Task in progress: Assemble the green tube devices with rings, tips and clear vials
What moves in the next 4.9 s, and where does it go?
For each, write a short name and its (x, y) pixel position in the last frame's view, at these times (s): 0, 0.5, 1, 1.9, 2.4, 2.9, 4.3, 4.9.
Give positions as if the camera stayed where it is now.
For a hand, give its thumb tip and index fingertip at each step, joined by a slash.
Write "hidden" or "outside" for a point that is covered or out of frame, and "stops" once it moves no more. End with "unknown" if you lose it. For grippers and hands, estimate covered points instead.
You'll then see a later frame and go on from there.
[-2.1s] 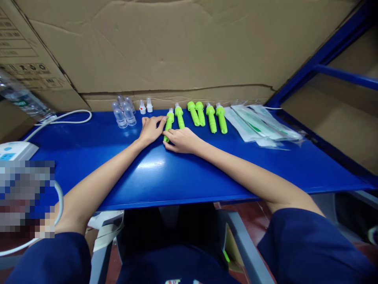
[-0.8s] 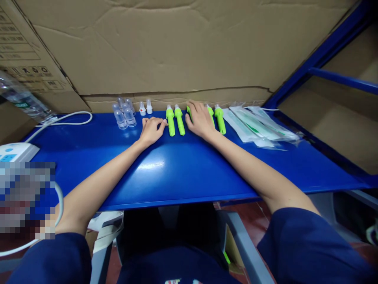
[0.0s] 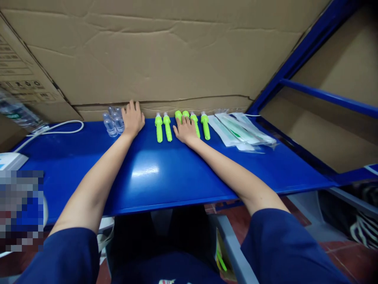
green tube device: (178, 117) (175, 121) (174, 122) (169, 115) (160, 121) (160, 122) (161, 125) (162, 130)
small white tip: (139, 115) (140, 115) (140, 115) (145, 116) (144, 116) (143, 118) (146, 119) (150, 123)
left hand: (143, 114)/(139, 102) (139, 114)/(140, 108) (144, 110)/(141, 107) (140, 115)/(141, 110) (137, 114)/(139, 112) (138, 115)/(140, 113) (148, 120)/(147, 114) (154, 124)/(151, 115)
right hand: (175, 126)/(178, 118) (175, 125)/(175, 123) (176, 127)/(176, 121) (174, 121)/(173, 107) (168, 125)/(166, 118) (168, 124)/(164, 118) (171, 129)/(163, 119) (163, 133)/(158, 121)

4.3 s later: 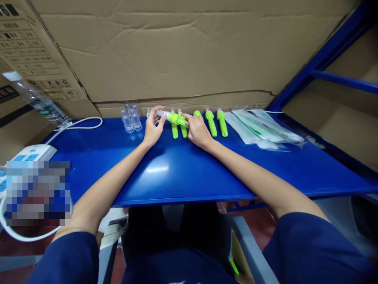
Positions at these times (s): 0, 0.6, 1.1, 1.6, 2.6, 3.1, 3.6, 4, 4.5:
green tube device: (178, 120) (179, 125) (208, 107) (204, 116) stops
green tube device: (197, 114) (197, 114) (197, 114) (197, 114) (193, 122) (189, 125) (191, 123) (185, 104) (177, 111)
small white tip: (164, 114) (167, 118) (204, 93) (201, 109) stops
small white tip: (149, 112) (149, 112) (149, 112) (149, 112) (155, 115) (158, 120) (155, 113) (158, 113) (157, 115)
left hand: (166, 115)/(164, 109) (172, 119)/(168, 111) (159, 111)/(163, 113) (159, 112)/(164, 115) (160, 122)/(159, 119) (156, 122)/(161, 115) (158, 116)/(156, 111) (162, 115)/(158, 121) (162, 118)/(157, 116)
right hand: (187, 125)/(179, 115) (179, 129)/(173, 117) (204, 108)/(207, 95) (202, 123)/(207, 109) (197, 118)/(199, 122) (191, 123)/(191, 123) (189, 134)/(187, 126) (189, 118)/(187, 106) (191, 117)/(185, 110)

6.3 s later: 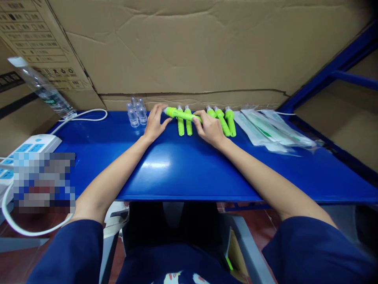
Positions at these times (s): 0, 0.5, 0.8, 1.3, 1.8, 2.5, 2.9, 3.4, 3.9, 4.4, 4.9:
green tube device: (212, 116) (212, 116) (212, 116) (212, 116) (212, 116) (212, 116) (212, 116) (207, 122) stops
green tube device: (182, 115) (186, 117) (184, 114) (194, 110) (202, 110) (198, 122) stops
green tube device: (223, 122) (223, 122) (223, 122) (223, 122) (223, 122) (223, 122) (224, 123) (215, 123) stops
green tube device: (231, 122) (231, 122) (231, 122) (231, 122) (231, 122) (231, 122) (230, 123) (225, 121) (220, 118) (222, 122) (222, 123)
small white tip: (209, 108) (209, 108) (209, 108) (209, 108) (209, 108) (209, 108) (209, 108) (200, 108) stops
small white tip: (164, 110) (164, 107) (164, 104) (188, 86) (200, 86) (196, 108) stops
clear plastic vial: (142, 115) (142, 115) (142, 115) (142, 115) (142, 115) (142, 115) (142, 115) (142, 115) (148, 116) (153, 116) (158, 117)
left hand: (171, 118)/(169, 106) (175, 118)/(168, 103) (175, 115)/(170, 99) (185, 120)/(189, 102) (173, 116)/(176, 95) (172, 121)/(178, 105) (181, 132)/(185, 123) (181, 133)/(185, 123) (164, 116)/(166, 101) (147, 110)/(137, 98) (161, 120)/(158, 108)
right hand: (194, 117)/(192, 116) (187, 121)/(188, 117) (187, 121)/(187, 118) (186, 119)/(188, 119) (192, 113)/(196, 124) (197, 120)/(202, 127) (219, 113)/(222, 107) (207, 117)/(207, 111) (220, 118)/(218, 111) (219, 119)/(223, 113) (218, 119)/(223, 114)

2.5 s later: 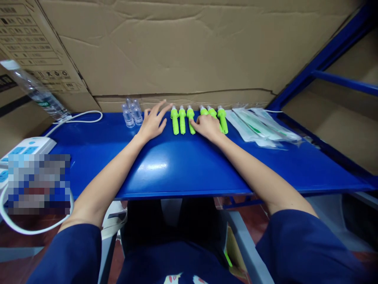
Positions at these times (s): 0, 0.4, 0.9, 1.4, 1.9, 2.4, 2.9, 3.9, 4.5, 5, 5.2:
green tube device: (204, 113) (204, 113) (199, 121) stops
green tube device: (213, 114) (216, 121) (207, 121) stops
green tube device: (223, 121) (222, 122) (218, 119) (213, 117) (215, 121) (215, 122) (215, 121) (218, 122) (196, 112) (187, 115) (186, 115)
small white tip: (202, 107) (202, 107) (194, 108) stops
clear plastic vial: (138, 116) (138, 116) (138, 116) (143, 116) (148, 117) (153, 117) (158, 118) (159, 119) (155, 115) (159, 113) (162, 114)
left hand: (167, 120)/(172, 105) (176, 132)/(180, 123) (176, 132)/(180, 123) (159, 116)/(160, 102) (142, 111)/(132, 99) (156, 120)/(153, 108) (161, 125)/(156, 110) (161, 126)/(162, 112) (162, 115)/(155, 110) (165, 105)/(155, 109) (170, 112)/(160, 111)
right hand: (191, 120)/(197, 126) (212, 112)/(215, 107) (200, 116)/(200, 110) (213, 117)/(211, 110) (212, 118)/(216, 112) (211, 118)/(216, 113) (210, 120)/(214, 108) (215, 121)/(216, 111) (198, 116)/(186, 102) (191, 120)/(174, 112) (188, 121)/(175, 111)

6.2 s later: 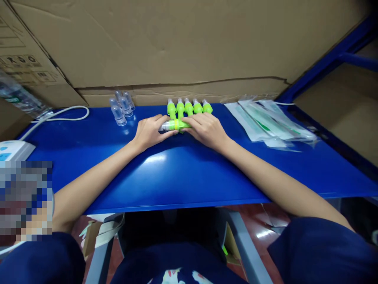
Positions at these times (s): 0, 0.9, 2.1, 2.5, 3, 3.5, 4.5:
clear plastic vial: (166, 126) (157, 124) (155, 124) (155, 125) (156, 127) (158, 128) (160, 125)
left hand: (176, 132)/(169, 122) (168, 131)/(161, 119) (167, 131)/(161, 119) (169, 129)/(162, 120) (169, 135)/(161, 121) (170, 135)/(163, 121) (170, 131)/(163, 120)
right hand: (183, 128)/(180, 119) (197, 123)/(194, 118) (197, 123)/(194, 122) (196, 123)/(196, 115) (194, 128)/(193, 125) (193, 121)/(198, 136) (198, 124)/(194, 118)

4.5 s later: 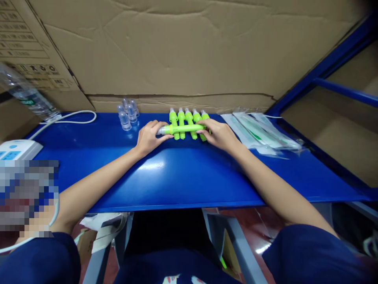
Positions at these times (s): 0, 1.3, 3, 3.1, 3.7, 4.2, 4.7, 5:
green tube device: (206, 118) (206, 118) (206, 118) (206, 118) (206, 118) (206, 118) (211, 125) (204, 116)
green tube device: (185, 129) (206, 109) hidden (221, 121) stops
clear plastic vial: (164, 130) (178, 106) hidden (216, 111) (221, 113) stops
clear plastic vial: (124, 119) (124, 119) hidden hidden (131, 117) (137, 121) stops
left hand: (173, 136)/(167, 125) (166, 128)/(163, 109) (134, 116)/(127, 103) (132, 117)/(128, 108) (131, 124)/(131, 112) (139, 126)/(141, 110) (140, 133)/(146, 116) (146, 128)/(141, 115)
right hand: (199, 130)/(195, 125) (210, 117)/(207, 113) unknown

